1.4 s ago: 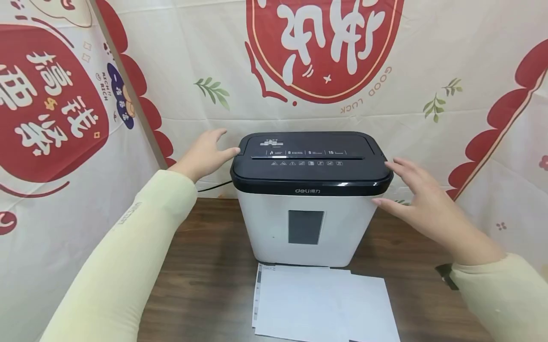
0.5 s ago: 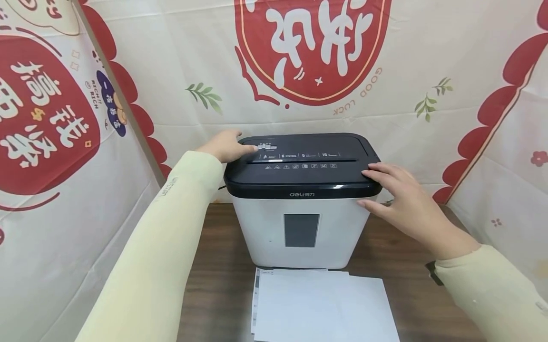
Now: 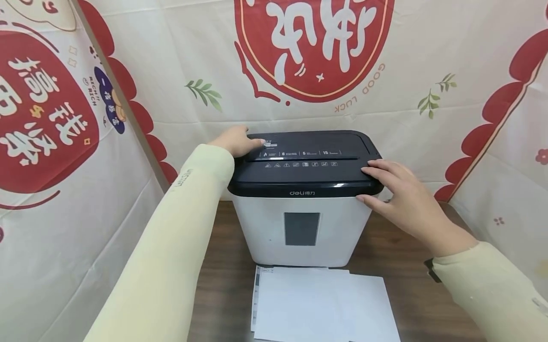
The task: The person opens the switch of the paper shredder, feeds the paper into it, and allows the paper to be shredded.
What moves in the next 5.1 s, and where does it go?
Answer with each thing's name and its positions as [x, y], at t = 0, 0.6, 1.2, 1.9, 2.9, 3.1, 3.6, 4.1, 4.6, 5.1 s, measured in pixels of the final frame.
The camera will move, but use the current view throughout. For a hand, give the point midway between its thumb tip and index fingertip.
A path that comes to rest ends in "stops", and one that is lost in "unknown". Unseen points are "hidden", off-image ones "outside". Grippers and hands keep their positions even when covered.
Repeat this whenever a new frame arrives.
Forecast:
left hand: [264, 135] [266, 136] [267, 139] [267, 144] [268, 147] [268, 147] [268, 143] [272, 144] stops

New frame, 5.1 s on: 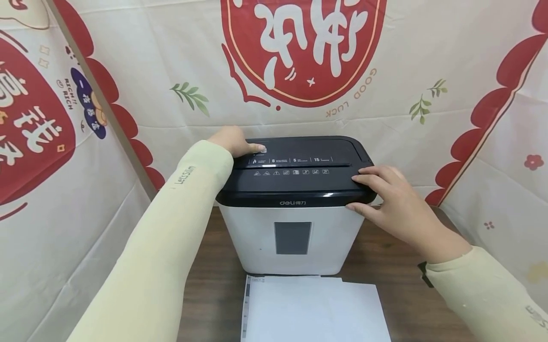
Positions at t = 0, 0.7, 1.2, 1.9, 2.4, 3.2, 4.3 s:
left hand: [263, 150] [260, 144] [261, 140] [260, 143] [237, 155] [201, 184] [210, 237]
right hand: [361, 195] [361, 193] [363, 189] [374, 184] [380, 187] [390, 203] [394, 232]

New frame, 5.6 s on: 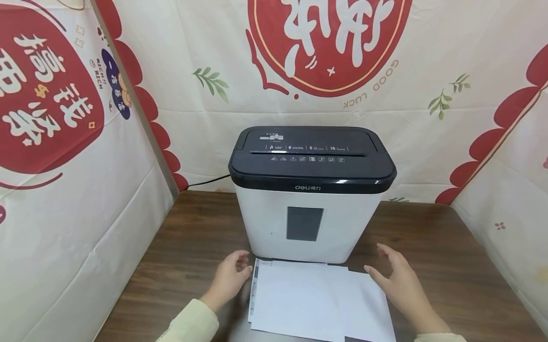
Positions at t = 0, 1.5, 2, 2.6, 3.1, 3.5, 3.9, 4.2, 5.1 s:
left hand: [259, 261] [264, 292] [263, 299] [266, 297] [263, 292] [265, 292] [269, 296] [271, 294] [267, 292]
right hand: [381, 257] [358, 295] [352, 307] [347, 302] [343, 297] stops

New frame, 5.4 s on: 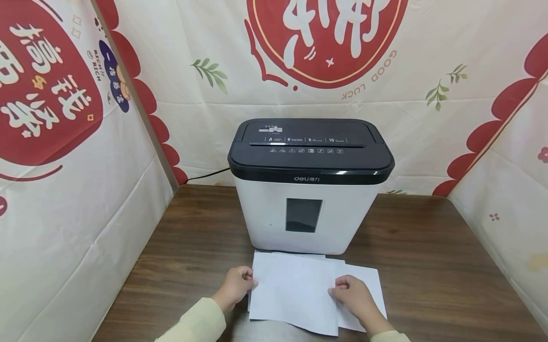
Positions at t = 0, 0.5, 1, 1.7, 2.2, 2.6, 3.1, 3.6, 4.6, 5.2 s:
white sheet of paper: [294, 290] [293, 290] [295, 286] [299, 270] [301, 251] [302, 232] [306, 212] [312, 181] [320, 131] [316, 116]
left hand: [266, 282] [264, 280] [263, 277] [262, 259] [258, 240] [256, 224] [255, 202] [256, 175] [258, 127] [258, 116]
right hand: [341, 288] [342, 287] [344, 283] [356, 268] [363, 253] [369, 236] [380, 211] [390, 183] [405, 130] [394, 116]

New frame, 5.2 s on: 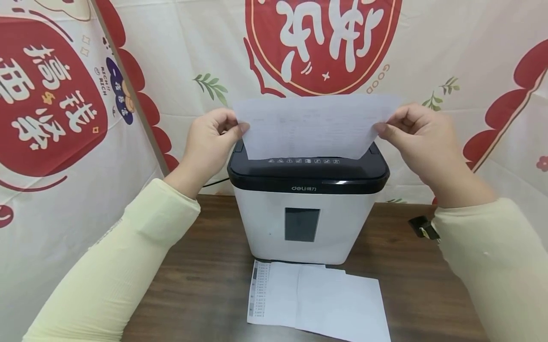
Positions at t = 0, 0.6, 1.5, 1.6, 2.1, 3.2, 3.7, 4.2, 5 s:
white sheet of paper: [310, 127] [307, 128] [307, 131] [306, 131] [305, 129] [305, 135] [304, 138] [303, 140] [302, 147]
left hand: [255, 128] [257, 127] [257, 129] [257, 130] [257, 128] [261, 137] [261, 141] [260, 145] [262, 149]
right hand: [385, 127] [377, 126] [375, 130] [373, 130] [371, 128] [369, 138] [367, 142] [365, 145] [361, 149]

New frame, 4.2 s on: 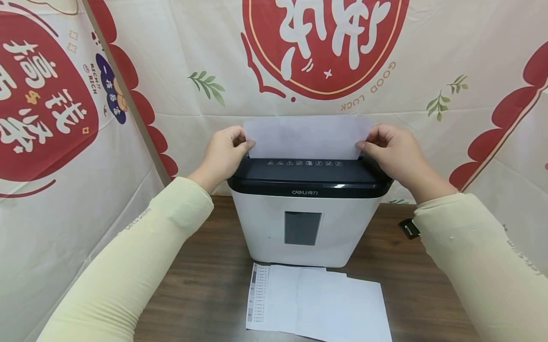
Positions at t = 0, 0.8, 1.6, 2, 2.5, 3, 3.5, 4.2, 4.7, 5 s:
left hand: [260, 145] [262, 150] [264, 150] [265, 150] [267, 149] [261, 151] [247, 159] [228, 177] [230, 194] [235, 205]
right hand: [369, 145] [365, 149] [364, 150] [362, 149] [362, 151] [369, 151] [385, 154] [411, 172] [417, 192] [418, 202]

